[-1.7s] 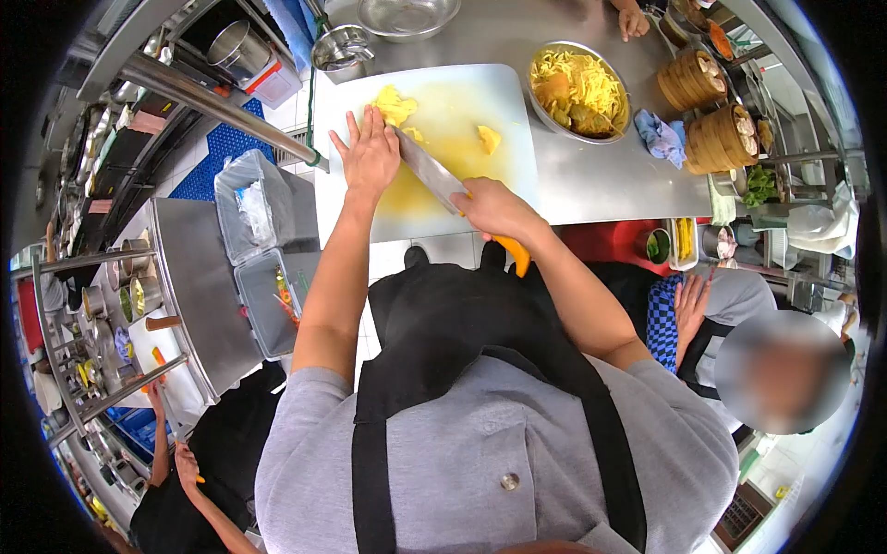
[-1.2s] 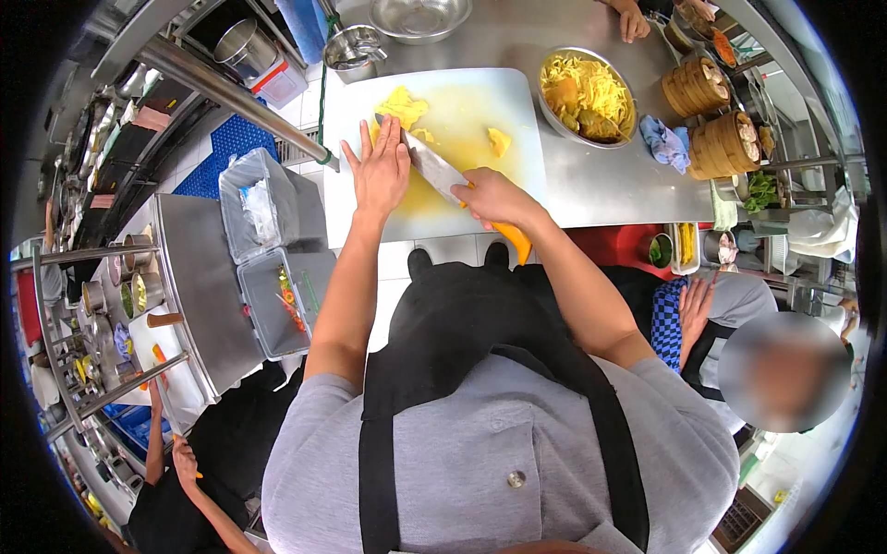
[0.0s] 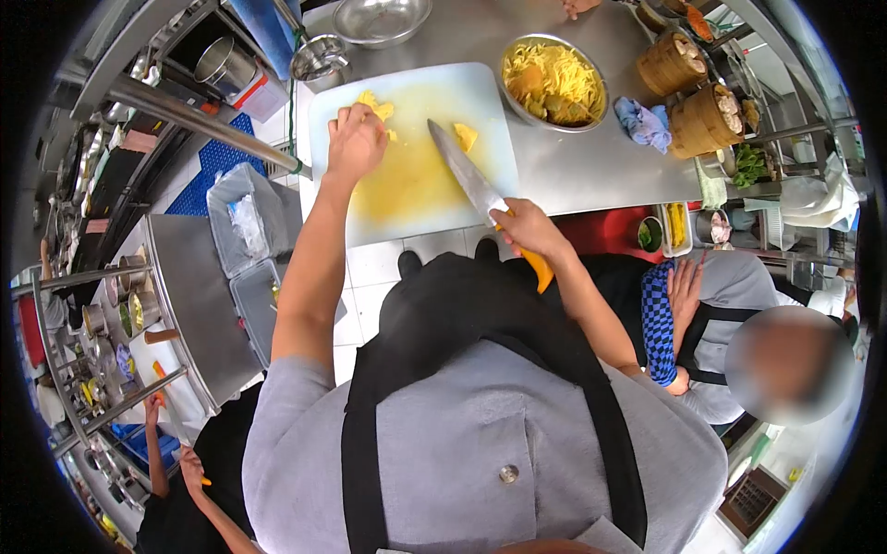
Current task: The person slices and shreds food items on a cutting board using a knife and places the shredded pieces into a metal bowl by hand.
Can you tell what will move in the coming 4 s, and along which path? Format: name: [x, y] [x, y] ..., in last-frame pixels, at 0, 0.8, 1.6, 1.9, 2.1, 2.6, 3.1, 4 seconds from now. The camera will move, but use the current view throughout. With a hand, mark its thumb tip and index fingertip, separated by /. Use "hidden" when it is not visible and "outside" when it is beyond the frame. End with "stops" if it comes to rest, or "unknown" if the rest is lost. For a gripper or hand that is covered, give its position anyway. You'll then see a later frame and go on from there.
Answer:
chef's knife with orange handle: [486, 199] [485, 199] [486, 200] [487, 200] [488, 202] [521, 167] [520, 168] [486, 131]
pile of yellow ginger slices: [371, 111] [362, 132] [368, 119] [364, 126] stops
left hand: [378, 137]/[378, 130] [341, 131]/[341, 128] [372, 150]/[369, 137] [356, 142]/[354, 132] [349, 135]/[347, 122] [375, 149]/[352, 131] [379, 141]/[358, 117] [479, 155]/[460, 126]
right hand: [492, 213]/[499, 224] [490, 212]/[497, 223] [492, 213]/[497, 224] [494, 214]/[500, 225] [495, 215]/[501, 227] [523, 179]/[528, 193] [523, 177]/[527, 193] [489, 141]/[493, 155]

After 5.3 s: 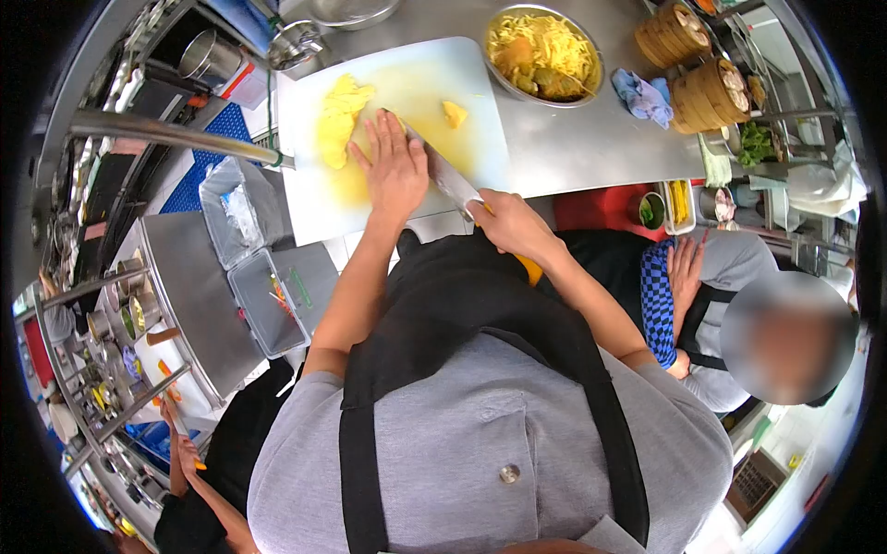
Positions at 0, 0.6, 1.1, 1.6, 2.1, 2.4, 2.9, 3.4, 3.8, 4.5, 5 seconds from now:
chef's knife with orange handle: [459, 191] [395, 176] [495, 133] [476, 111] [476, 112] [475, 114] [485, 166] [468, 198] [397, 179] [484, 118] [476, 116]
right hand: [473, 202]/[480, 214] [395, 179]/[410, 189] [497, 148]/[505, 163] [479, 121]/[484, 135] [481, 121]/[485, 138] [479, 126]/[486, 143] [494, 181]/[499, 193] [482, 211]/[489, 221] [405, 184]/[418, 193] [485, 131]/[489, 150] [479, 126]/[481, 141]

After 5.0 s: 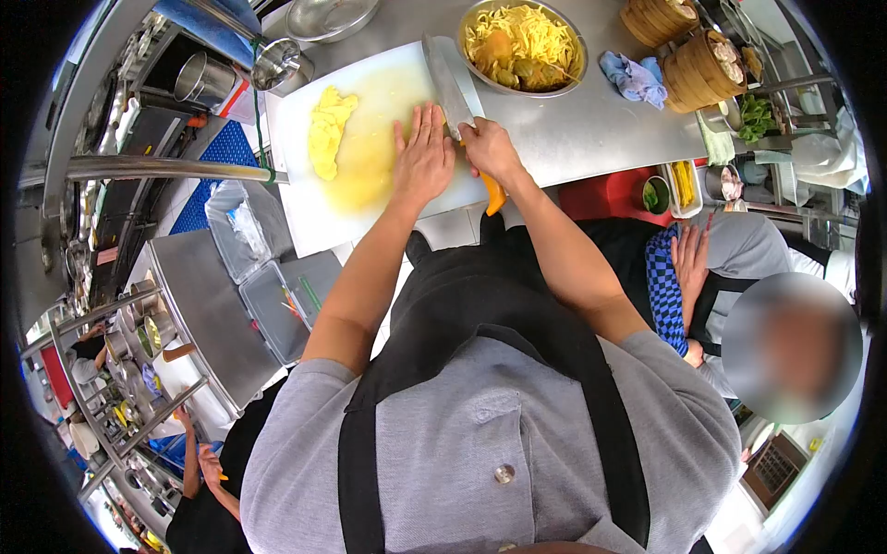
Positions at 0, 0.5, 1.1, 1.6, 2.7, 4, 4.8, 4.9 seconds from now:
chef's knife with orange handle: [459, 115] [458, 114] [473, 166] [483, 201] [451, 166] [465, 114] stops
right hand: [462, 125]/[467, 140] [462, 126]/[467, 142] [481, 181]/[487, 196] [493, 217]/[503, 229] [454, 183]/[466, 198] [467, 124]/[473, 139] stops

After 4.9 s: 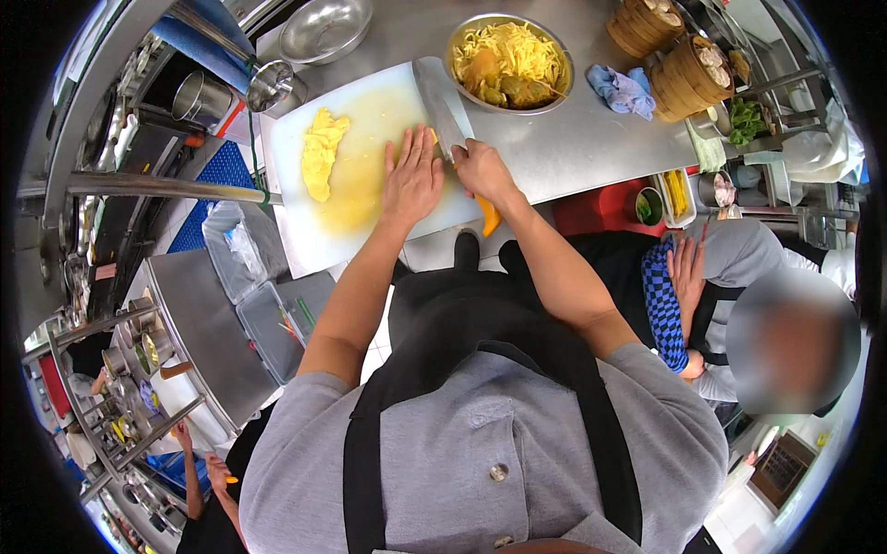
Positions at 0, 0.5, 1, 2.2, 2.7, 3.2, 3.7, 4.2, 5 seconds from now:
chef's knife with orange handle: [450, 134] [463, 180] [478, 211] [461, 166] [452, 142] [451, 144] [451, 154] [465, 204] [432, 217]
left hand: [437, 162]/[425, 130] [437, 163]/[424, 132] [436, 166]/[424, 134] [352, 147]/[335, 121] [437, 170]/[426, 140] unknown
right hand: [455, 146]/[461, 162] [471, 193]/[478, 210] [488, 225]/[495, 240] [464, 183]/[476, 197] [455, 155]/[462, 170] [454, 156]/[461, 171] [455, 166]/[462, 182] [475, 221]/[485, 232] [448, 230]/[461, 244]

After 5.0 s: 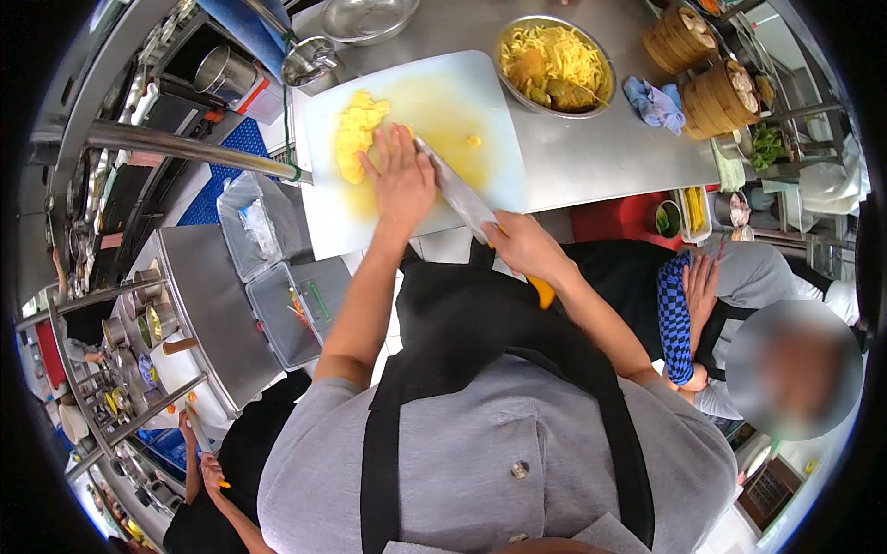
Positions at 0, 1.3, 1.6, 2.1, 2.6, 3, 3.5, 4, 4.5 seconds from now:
chef's knife with orange handle: [473, 211] [496, 152] [496, 157] [506, 207] [544, 246] [554, 218] [534, 224] [515, 209] [437, 145]
left hand: [423, 157]/[402, 129] [477, 170]/[473, 137] [477, 169]/[472, 137] [476, 170]/[471, 137] [473, 171]/[467, 138] [470, 146]/[468, 132] [360, 108]/[359, 104] [342, 105]/[342, 100] [344, 145]/[343, 118]
right hand: [488, 225]/[498, 239] [498, 162]/[501, 179] [499, 167]/[504, 184] [515, 222]/[519, 239] [557, 268]/[563, 273] [565, 243]/[574, 246] [544, 247]/[554, 249] [529, 238]/[544, 238] [457, 178]/[462, 154]

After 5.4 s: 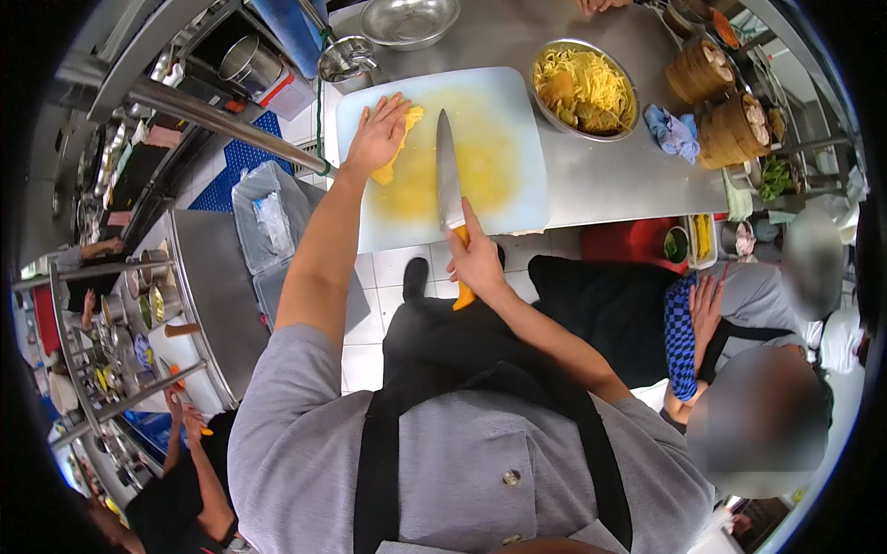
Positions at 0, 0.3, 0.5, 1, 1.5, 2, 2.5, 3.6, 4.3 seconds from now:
chef's knife with orange handle: [450, 204] [410, 212] [389, 213] [381, 201] [378, 197] [385, 207] [400, 222] [490, 332] [540, 202]
pile of yellow ginger slices: [395, 144] [400, 143] [403, 143] [400, 141] [399, 143] [412, 153] [450, 179] [447, 180] [453, 172]
left hand: [401, 122]/[406, 103] [402, 123]/[407, 102] [407, 123]/[410, 103] [404, 120]/[409, 101] [402, 118]/[407, 100] [417, 128]/[422, 108] [462, 168]/[472, 142] [456, 161]/[460, 126] [463, 138]/[469, 127]
right hand: [449, 235]/[464, 202] [397, 244]/[428, 215] [381, 243]/[407, 216] [372, 225]/[401, 201] [374, 222]/[399, 198] [377, 232]/[403, 210] [384, 242]/[418, 229] [472, 359]/[481, 365] [550, 227]/[559, 227]

